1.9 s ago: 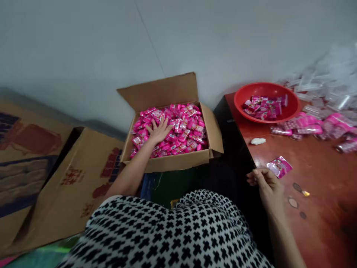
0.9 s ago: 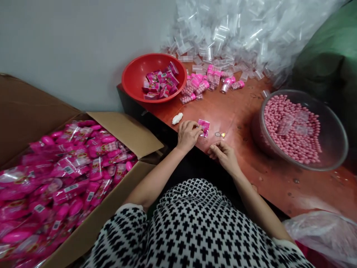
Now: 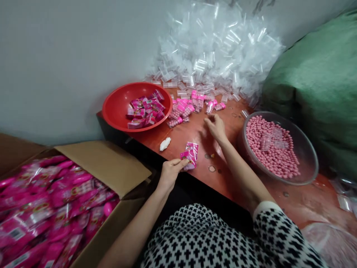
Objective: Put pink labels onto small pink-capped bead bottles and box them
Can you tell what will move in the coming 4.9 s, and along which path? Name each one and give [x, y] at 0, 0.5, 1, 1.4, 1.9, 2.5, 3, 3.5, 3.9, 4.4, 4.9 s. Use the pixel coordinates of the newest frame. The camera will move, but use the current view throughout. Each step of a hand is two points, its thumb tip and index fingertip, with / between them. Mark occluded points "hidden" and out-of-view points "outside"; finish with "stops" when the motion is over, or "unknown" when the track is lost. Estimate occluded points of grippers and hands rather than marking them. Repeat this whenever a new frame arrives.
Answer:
pink-capped bead bottle: hidden hidden [216, 136] [217, 136] [201, 171] [203, 166] [205, 169] [207, 182] [198, 174] [203, 169] [205, 170]
pink label sleeve: [187, 160] [183, 160] [180, 166] [179, 159] [186, 155] [195, 152] [198, 149] [207, 164] [196, 153] [193, 150] [198, 151]
left hand: [190, 160]/[189, 164] [184, 156]/[184, 162] [183, 161]/[181, 163] [174, 154]/[176, 157] [184, 154]/[186, 157] [205, 161]/[201, 161] [209, 161]/[205, 163] [215, 178]/[212, 183] [204, 165]/[203, 169] [207, 160]/[204, 161] [209, 163]/[208, 164]
right hand: [205, 120]/[207, 117] [205, 111]/[207, 109] [223, 133]/[225, 134] [215, 137]/[220, 139] [201, 174]/[205, 172] [203, 172]/[208, 170] [204, 171]/[209, 169] [209, 160]/[210, 158] [218, 152]/[216, 155] [203, 175]/[206, 170] [207, 176]/[209, 175]

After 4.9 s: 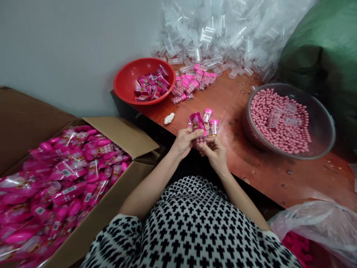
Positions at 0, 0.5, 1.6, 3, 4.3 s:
pink-capped bead bottle: [201, 138] [202, 146] [201, 137] [210, 141] [209, 141]
pink label sleeve: [197, 123] [205, 131] [197, 120] [210, 122] [208, 124]
left hand: [204, 130]/[204, 134] [210, 140]/[208, 146] [204, 127]/[202, 134] [204, 129]/[205, 129] [208, 128]/[205, 137]
right hand: [201, 143]/[204, 144] [208, 121]/[213, 129] [202, 143]/[205, 137] [211, 137]/[208, 140] [210, 139]/[208, 143]

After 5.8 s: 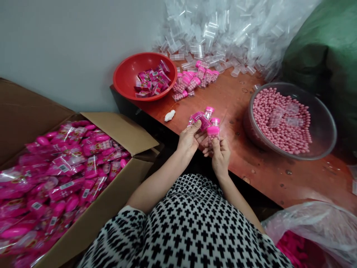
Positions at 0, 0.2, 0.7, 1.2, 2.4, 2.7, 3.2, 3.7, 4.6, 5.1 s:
pink-capped bead bottle: [213, 137] [213, 136] [211, 138] [211, 138] [83, 141] [28, 143] stops
pink-capped bead bottle: [215, 122] [215, 122] [215, 122] [215, 122] [215, 122] [215, 122] [215, 122] [217, 123] [218, 123] [207, 142]
pink label sleeve: [201, 122] [201, 122] [209, 123] [208, 123] [82, 138] [27, 145] stops
pink label sleeve: [194, 122] [194, 122] [194, 122] [194, 122] [194, 122] [194, 122] [195, 124] [196, 121] [189, 134] [197, 129]
left hand: [201, 120]/[200, 123] [204, 121]/[202, 125] [216, 126]/[212, 132] [216, 127]/[213, 132] [65, 140]/[100, 126] [194, 128]/[193, 120] [195, 126]/[198, 124] [196, 129]/[199, 126] [192, 131]/[191, 136] [198, 124]/[196, 129]
right hand: [215, 139]/[212, 141] [214, 139]/[212, 140] [213, 139]/[212, 140] [212, 140]/[212, 140] [197, 136]/[199, 138] [209, 135]/[209, 139] [207, 130]/[207, 134] [199, 127]/[205, 122] [216, 127]/[222, 129] [206, 144]/[206, 149]

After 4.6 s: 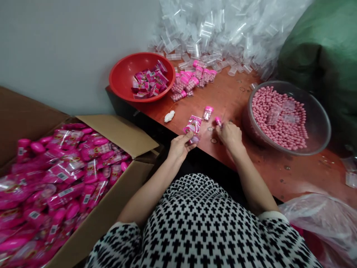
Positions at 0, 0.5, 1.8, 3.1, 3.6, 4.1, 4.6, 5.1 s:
pink-capped bead bottle: [219, 123] [209, 141] [211, 140] hidden hidden hidden hidden hidden
pink-capped bead bottle: [208, 113] [208, 113] [208, 113] [208, 113] [208, 113] [208, 113] [208, 112] [210, 124]
pink label sleeve: [191, 135] [199, 130] [211, 126] hidden hidden hidden hidden hidden
pink label sleeve: [195, 122] [195, 122] [195, 122] [195, 122] [195, 122] [198, 120] [193, 134] [186, 128]
left hand: [194, 131]/[192, 136] [199, 124]/[198, 129] [218, 136]/[213, 143] [170, 123]/[165, 115] [195, 127]/[195, 121] [198, 128]/[200, 123] [196, 135]/[194, 138] [185, 122]/[185, 125]
right hand: [217, 126]/[222, 128] [208, 143]/[208, 149] [212, 142]/[209, 146] [203, 139]/[203, 142] [207, 137]/[208, 140] [200, 124]/[204, 121] [200, 115]/[207, 115] [210, 125]/[209, 131]

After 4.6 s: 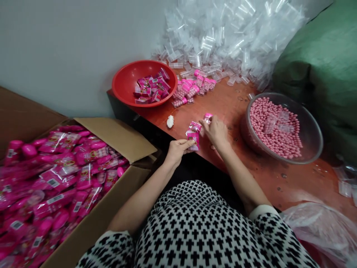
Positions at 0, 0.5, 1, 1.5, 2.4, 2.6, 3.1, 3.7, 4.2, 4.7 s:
pink-capped bead bottle: [208, 119] [210, 130] [202, 143] [203, 146] [202, 155] [200, 151] [196, 142] [201, 143] hidden hidden
pink label sleeve: [193, 140] [186, 133] [195, 129] [202, 130] [205, 146] [203, 141] [190, 126] [196, 132] hidden hidden
thin clear stick: hidden hidden [220, 132] [221, 129] hidden hidden hidden [220, 130] [220, 127] [221, 123]
left hand: [196, 141]/[194, 144] [185, 128]/[185, 130] [198, 127]/[196, 132] [207, 134]/[204, 140] [208, 152]/[205, 158] [206, 150]/[203, 155] [195, 130]/[197, 134] [205, 139]/[205, 145] [127, 133]/[131, 124] [194, 132]/[196, 128]
right hand: [201, 121]/[207, 122] [210, 132]/[209, 138] [202, 145]/[201, 151] [204, 144]/[200, 148] [212, 121]/[214, 122] [202, 133]/[203, 127] [201, 144]/[203, 138] [202, 141]/[208, 143] [206, 133]/[207, 140] [207, 131]/[210, 136]

